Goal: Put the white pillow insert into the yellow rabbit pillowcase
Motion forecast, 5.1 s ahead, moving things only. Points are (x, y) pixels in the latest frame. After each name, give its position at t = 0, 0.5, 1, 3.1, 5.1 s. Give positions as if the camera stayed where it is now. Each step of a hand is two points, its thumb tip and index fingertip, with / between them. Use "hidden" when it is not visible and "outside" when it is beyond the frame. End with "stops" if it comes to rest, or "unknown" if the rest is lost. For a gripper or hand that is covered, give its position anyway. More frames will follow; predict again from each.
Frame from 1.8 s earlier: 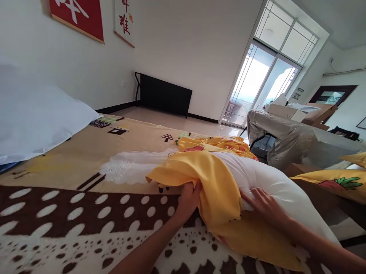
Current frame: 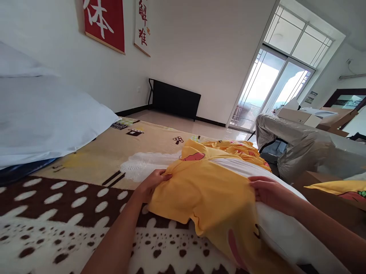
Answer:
white pillow insert: (274, 217) (273, 215) (254, 192) (264, 184) (264, 193)
yellow rabbit pillowcase: (212, 202) (208, 201) (199, 200) (218, 190) (205, 198)
left hand: (177, 174)/(176, 175) (174, 169)/(169, 173) (176, 162)/(174, 166) (196, 153)/(187, 165) (180, 163)/(180, 164)
right hand: (247, 187)/(245, 185) (217, 174)/(211, 167) (178, 166)/(174, 163) (193, 164)/(202, 164) (190, 158)/(194, 159)

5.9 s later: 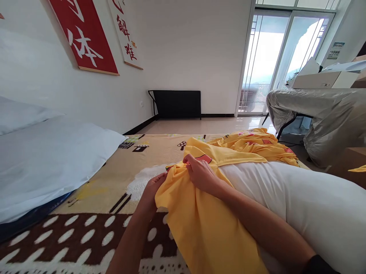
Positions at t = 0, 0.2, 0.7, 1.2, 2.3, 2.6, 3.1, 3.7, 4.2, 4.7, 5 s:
white pillow insert: (286, 204) (286, 204) (289, 205) (291, 204) (297, 205) (296, 204) (294, 202) (288, 204) (287, 205) outside outside
yellow rabbit pillowcase: (212, 217) (210, 216) (210, 216) (206, 225) (219, 215) (218, 215) (218, 215) (213, 219) (205, 219) (216, 258) outside
left hand: (173, 175)/(176, 176) (177, 177)/(176, 177) (174, 194)/(175, 191) unknown
right hand: (189, 167)/(184, 165) (187, 168)/(187, 167) (183, 173)/(182, 174) (170, 188)/(168, 193) (179, 176)/(185, 176) (175, 175)/(185, 179) (182, 164)/(190, 170) (182, 184)/(187, 184) (176, 178)/(181, 182) (171, 171)/(178, 172) (154, 188)/(165, 195)

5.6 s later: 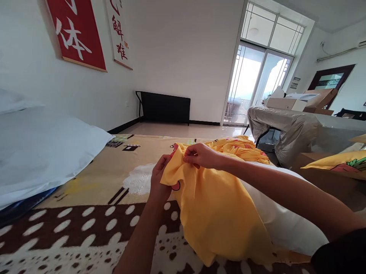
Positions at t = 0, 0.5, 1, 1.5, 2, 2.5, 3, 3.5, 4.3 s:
white pillow insert: (274, 209) (274, 208) (273, 208) (274, 212) (270, 199) (269, 198) (269, 198) (269, 198) (274, 199)
left hand: (177, 161)/(175, 162) (181, 167)/(180, 166) (174, 163)/(174, 162) (176, 164)/(176, 167) (174, 161)/(175, 163) (173, 164)/(175, 163) (176, 163)/(176, 165) (178, 165)/(178, 164) (181, 161)/(181, 163)
right hand: (183, 161)/(189, 163) (179, 160)/(184, 162) (175, 159)/(180, 162) (174, 154)/(176, 157) (174, 163)/(180, 168) (176, 161)/(181, 166) (178, 160)/(185, 167) (180, 161)/(185, 166) (182, 161)/(185, 165)

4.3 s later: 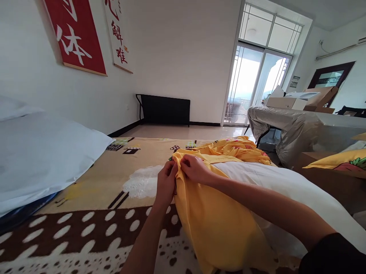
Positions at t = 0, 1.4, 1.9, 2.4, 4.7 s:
white pillow insert: (274, 202) (259, 205) (273, 214) (270, 214) (348, 161)
yellow rabbit pillowcase: (216, 215) (175, 206) (198, 200) (191, 208) (249, 163)
right hand: (181, 165)/(184, 168) (208, 245)/(214, 235) (233, 183)/(232, 183) (221, 180)/(223, 182) (282, 145)/(286, 141)

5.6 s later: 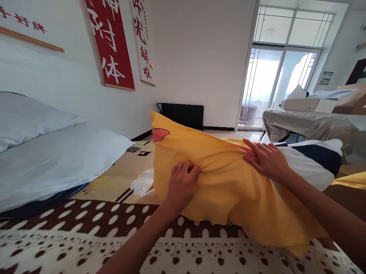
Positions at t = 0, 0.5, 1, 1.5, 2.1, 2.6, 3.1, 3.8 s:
white pillow insert: (300, 164) (294, 163) (290, 163) (280, 160) (324, 172) (277, 169) (265, 193) (257, 196)
yellow rabbit pillowcase: (226, 179) (224, 180) (219, 179) (217, 182) (215, 175) (191, 200) (194, 211) (197, 216)
left hand: (195, 172)/(197, 174) (193, 183)/(196, 181) (166, 179)/(172, 179) (160, 204)/(171, 202) (184, 185)/(189, 185) unknown
right hand: (245, 156)/(245, 140) (240, 152)/(240, 143) (237, 150)/(239, 143) (233, 149)/(234, 140) (255, 150)/(246, 144) (252, 222)/(242, 218) (253, 235)/(254, 234) (223, 210)/(225, 205)

